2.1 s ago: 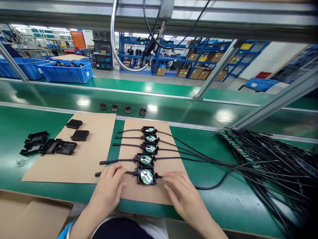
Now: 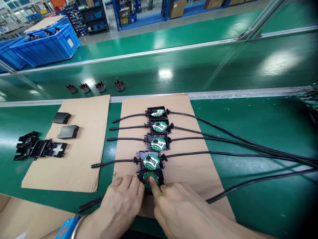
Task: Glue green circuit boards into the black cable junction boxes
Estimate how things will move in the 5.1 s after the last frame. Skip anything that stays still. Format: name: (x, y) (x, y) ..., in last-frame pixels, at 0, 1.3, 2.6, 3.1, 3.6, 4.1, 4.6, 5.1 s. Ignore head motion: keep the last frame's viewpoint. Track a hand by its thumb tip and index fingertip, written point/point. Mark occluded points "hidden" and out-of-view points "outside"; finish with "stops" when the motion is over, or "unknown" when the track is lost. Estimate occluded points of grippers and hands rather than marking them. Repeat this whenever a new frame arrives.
black junction box with wired green circuit board: (150, 181) (155, 183) (153, 183) (153, 184) (154, 187) stops
left hand: (132, 187)/(138, 187) (144, 196)/(157, 184) (158, 211)/(167, 193) (130, 185)/(137, 181) (137, 184)/(143, 187) (129, 160)/(132, 161) (135, 161)/(140, 164) (134, 160)/(139, 161)
right hand: (164, 205)/(152, 186) (174, 191)/(172, 199) (174, 187)/(165, 187) (162, 200)/(153, 184) (135, 208)/(140, 186) (181, 161)/(175, 159) (178, 180)/(169, 184) (161, 173)/(148, 160)

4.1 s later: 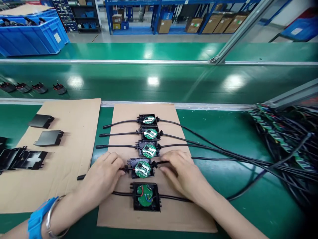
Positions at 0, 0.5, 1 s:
left hand: (120, 169)/(123, 169) (126, 170)/(131, 172) (125, 168)/(130, 169)
right hand: (170, 168)/(165, 166) (168, 187)/(160, 191) (151, 181)/(139, 167)

